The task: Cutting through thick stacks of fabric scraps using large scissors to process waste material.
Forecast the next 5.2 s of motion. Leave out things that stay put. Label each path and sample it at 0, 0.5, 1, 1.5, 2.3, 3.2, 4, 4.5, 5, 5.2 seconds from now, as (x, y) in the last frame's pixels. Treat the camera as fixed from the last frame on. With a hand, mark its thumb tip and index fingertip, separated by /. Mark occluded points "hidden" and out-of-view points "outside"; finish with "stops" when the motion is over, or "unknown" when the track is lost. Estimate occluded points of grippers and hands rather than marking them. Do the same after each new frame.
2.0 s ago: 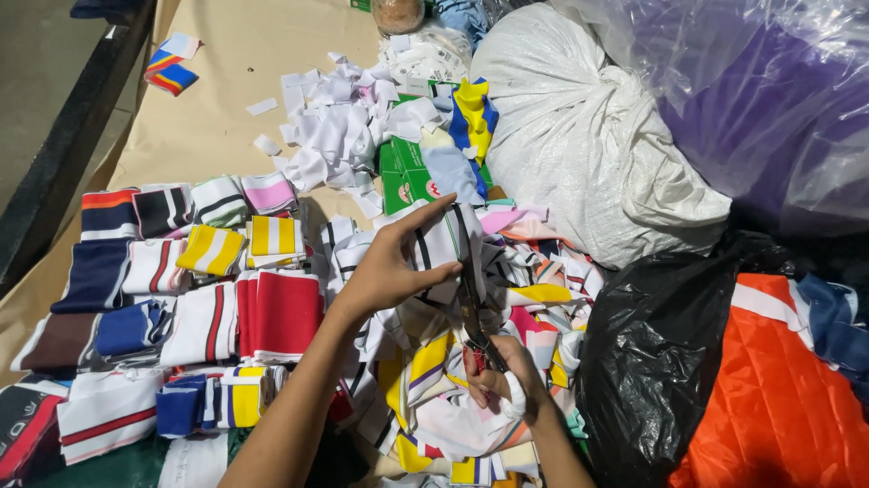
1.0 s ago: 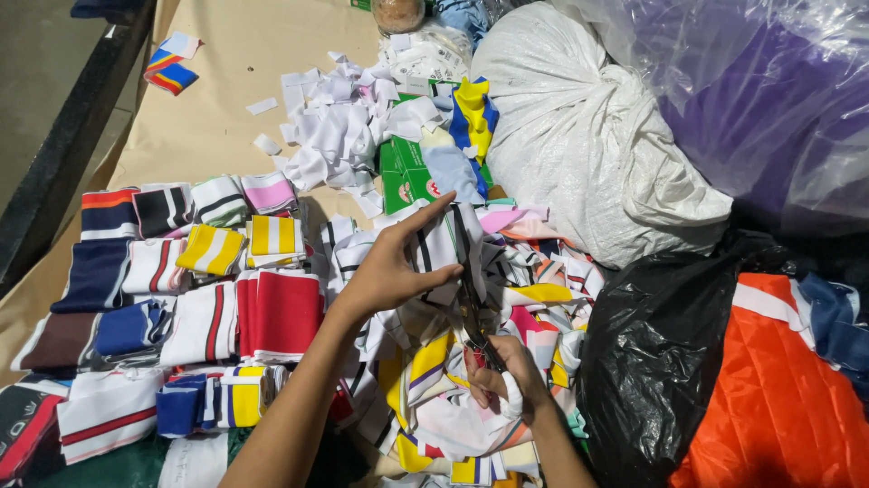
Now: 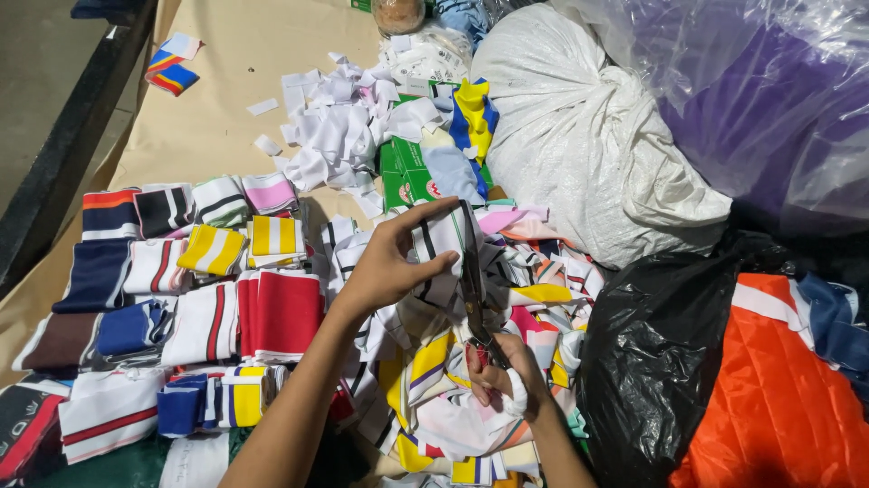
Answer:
large metal scissors: (474, 312) (473, 314) (472, 314) (473, 314) (469, 313) (459, 305) (447, 303) stops
white fabric stack with black stripes: (441, 244) (442, 245) (442, 244) (444, 246) (439, 239) (430, 235) (425, 235) (430, 247) stops
left hand: (455, 255)/(458, 201) (453, 263)/(457, 198) (453, 261)/(456, 196) (453, 268)/(457, 195) (453, 248)/(451, 197) (442, 250)/(430, 177) (436, 243)/(435, 182) (429, 226)/(433, 188) (433, 226)/(430, 185) (432, 234)/(433, 188)
right hand: (481, 370)/(479, 372) (474, 373)/(477, 372) (472, 370)/(479, 373) (478, 370)/(476, 372) (473, 373)/(475, 374) (459, 365)/(454, 359) (432, 376)/(445, 357) (451, 359)/(452, 353) (454, 357)/(449, 351) (461, 325)/(451, 352)

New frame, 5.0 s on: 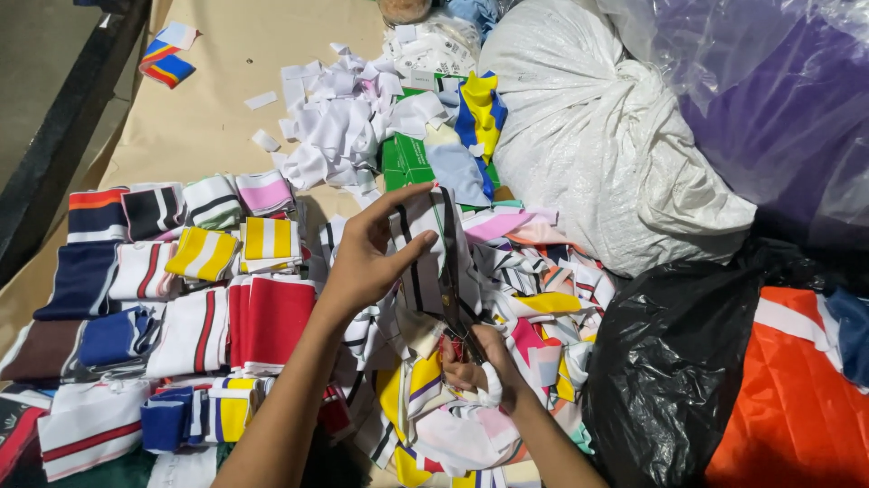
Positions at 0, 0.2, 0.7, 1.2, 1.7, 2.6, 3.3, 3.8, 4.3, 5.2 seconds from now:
white fabric stack with black stripes: (432, 253) (432, 257) (422, 240) (422, 237) (423, 239) (423, 242) (425, 244) (426, 246) (426, 246) (426, 233)
left hand: (433, 232)/(431, 188) (432, 240)/(434, 191) (426, 247)/(429, 185) (426, 248)/(427, 184) (428, 249)/(429, 183) (430, 254)/(432, 184) (433, 258)/(433, 184) (435, 265)/(432, 181) (433, 266)/(432, 181) (431, 241)/(431, 185)
right hand: (453, 368)/(450, 359) (462, 330)/(451, 359) (446, 372)/(448, 363) (443, 365)/(453, 363) (438, 363)/(456, 366) (445, 367)/(451, 364) (445, 365)/(451, 362) (447, 365)/(451, 361) (443, 363)/(454, 364) (453, 372)/(452, 360)

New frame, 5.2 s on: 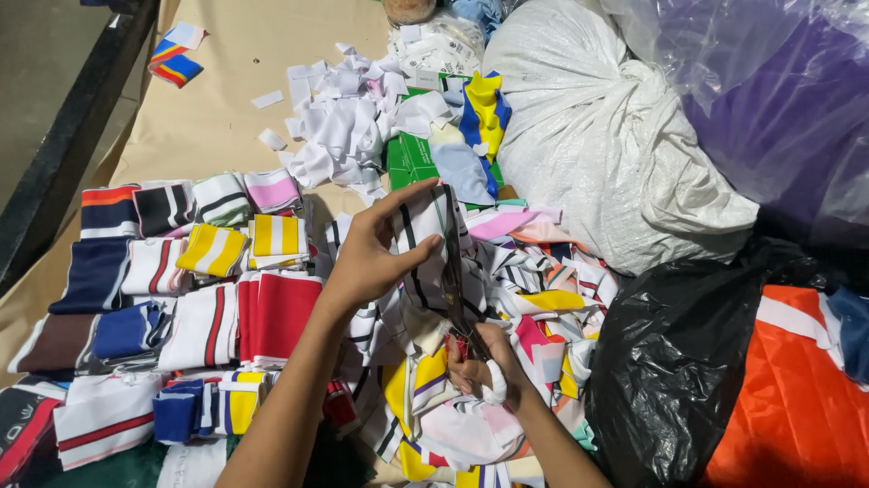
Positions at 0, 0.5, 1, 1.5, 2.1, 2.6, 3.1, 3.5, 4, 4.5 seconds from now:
white fabric stack with black stripes: (432, 230) (432, 237) (430, 239) (430, 238) (431, 239) (432, 240) (432, 242) (432, 243) (428, 256) (429, 243)
left hand: (437, 238)/(437, 183) (442, 249)/(442, 183) (439, 254)/(439, 182) (438, 250)/(437, 182) (439, 254)/(438, 181) (438, 253)/(439, 181) (440, 256)/(439, 180) (441, 259)/(440, 180) (440, 236)/(426, 171) (443, 257)/(437, 181)

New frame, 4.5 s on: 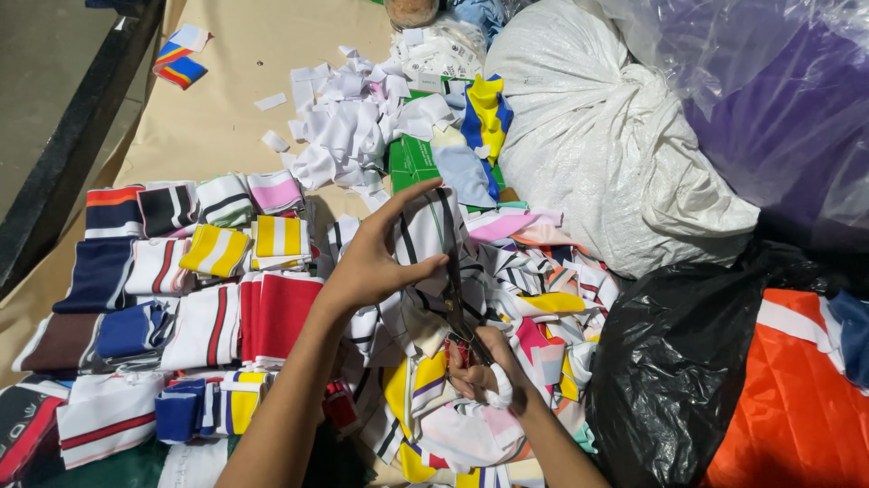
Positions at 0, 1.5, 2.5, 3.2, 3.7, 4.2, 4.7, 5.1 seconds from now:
left hand: (445, 258)/(440, 182) (449, 268)/(435, 177) (451, 275)/(435, 176) (441, 249)/(432, 172) (445, 263)/(441, 185) (445, 265)/(438, 179) (445, 266)/(437, 175) (418, 209)/(407, 180)

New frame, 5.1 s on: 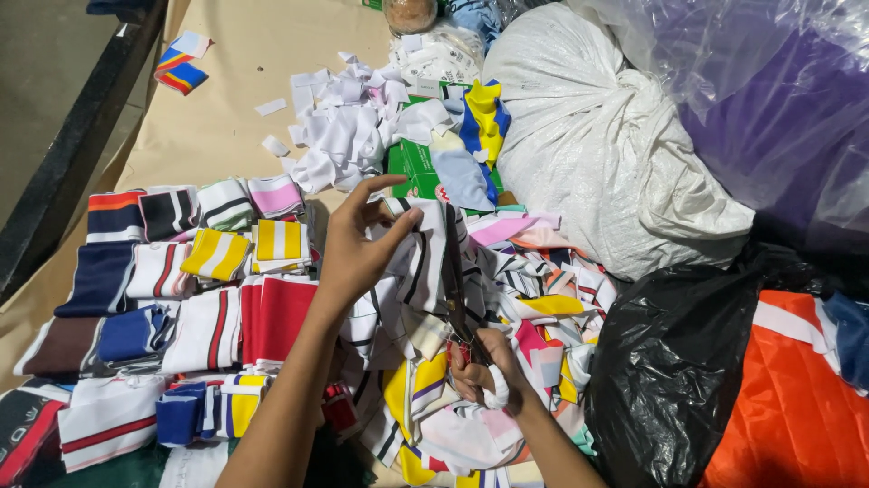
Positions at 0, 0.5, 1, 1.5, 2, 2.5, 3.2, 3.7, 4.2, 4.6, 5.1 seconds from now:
left hand: (417, 212)/(406, 183) (423, 218)/(420, 190) (440, 256)/(443, 190) (437, 259)/(441, 190) (437, 259)/(439, 187) (441, 263)/(442, 189) (442, 268)/(437, 178) (447, 273)/(438, 180) (446, 276)/(440, 181) (449, 275)/(441, 183) (440, 250)/(427, 170)

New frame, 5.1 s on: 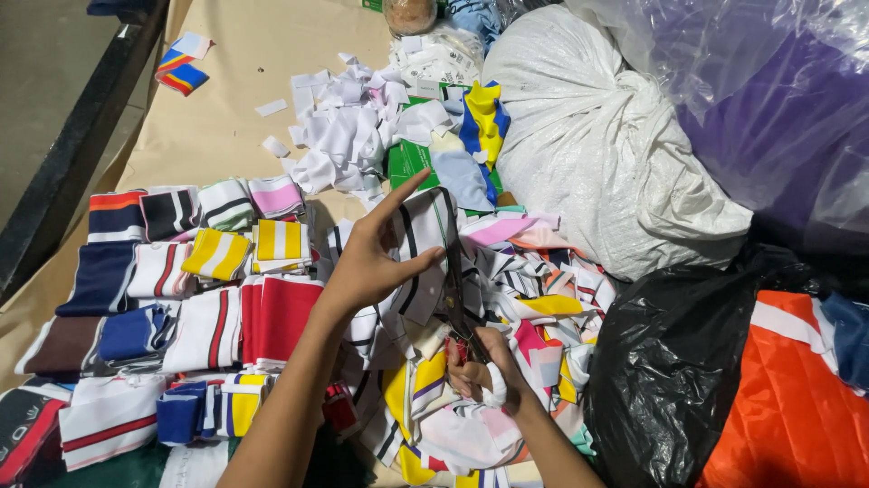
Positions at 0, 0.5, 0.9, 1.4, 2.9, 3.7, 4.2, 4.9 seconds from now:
left hand: (439, 250)/(427, 170) (442, 262)/(424, 167) (442, 265)/(436, 185) (441, 268)/(431, 178) (438, 258)/(426, 172) (436, 267)/(434, 184) (440, 269)/(433, 180) (435, 245)/(430, 179)

